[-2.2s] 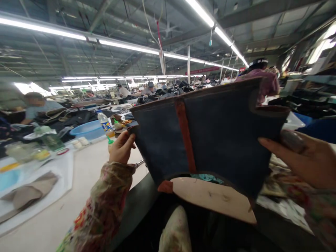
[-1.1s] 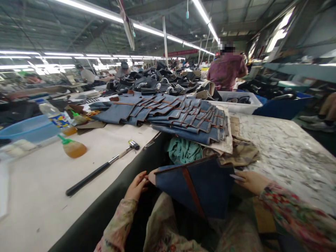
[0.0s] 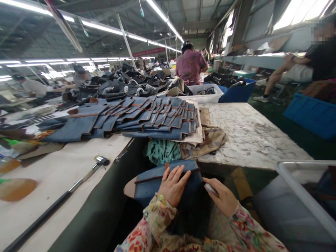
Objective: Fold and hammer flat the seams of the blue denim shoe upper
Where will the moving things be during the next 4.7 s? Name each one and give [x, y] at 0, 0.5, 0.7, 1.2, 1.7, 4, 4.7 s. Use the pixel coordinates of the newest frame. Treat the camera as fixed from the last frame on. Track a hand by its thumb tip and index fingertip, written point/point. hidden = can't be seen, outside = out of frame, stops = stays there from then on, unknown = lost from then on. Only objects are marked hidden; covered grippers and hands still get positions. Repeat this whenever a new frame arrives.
blue denim shoe upper with brown trim: [171, 185] [170, 183] [169, 183] [169, 184] [168, 181] [163, 181] [167, 187]
small grey seam-pressing tool: [211, 189] [201, 164] [202, 166] [203, 169] [202, 170] hidden [172, 176]
left hand: [185, 182]/[191, 173] [183, 177]/[190, 168] [183, 180]/[191, 170] [181, 180]/[187, 172] [184, 174]/[183, 173] [178, 183]/[178, 174] [164, 195]/[166, 181]
right hand: [208, 189]/[202, 181] [198, 165]/[194, 163] [198, 167]/[195, 164] [199, 169]/[195, 165] [198, 172]/[195, 167] unknown

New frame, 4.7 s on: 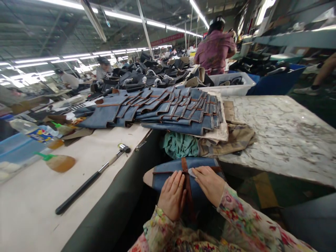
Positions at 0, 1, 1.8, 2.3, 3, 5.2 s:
small grey seam-pressing tool: [193, 172] [189, 173] [182, 171] [168, 173] [172, 175] [210, 180]
left hand: [183, 189]/[185, 176] [183, 183]/[186, 174] [175, 184]/[177, 173] [163, 184]/[165, 173] [157, 184]/[158, 173] unknown
right hand: [197, 178]/[191, 171] [192, 176]/[187, 174] [187, 175]/[180, 170] [170, 178]/[165, 175] [178, 179]/[170, 175] [215, 188]/[207, 177]

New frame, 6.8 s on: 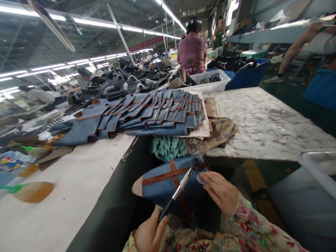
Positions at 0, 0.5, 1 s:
hammer with black handle: [173, 200] [124, 197] [67, 193]
small grey seam-pressing tool: [202, 179] [191, 175] [183, 178]
right hand: [207, 186]/[200, 176] [198, 179]/[189, 173] [185, 180]/[185, 174]

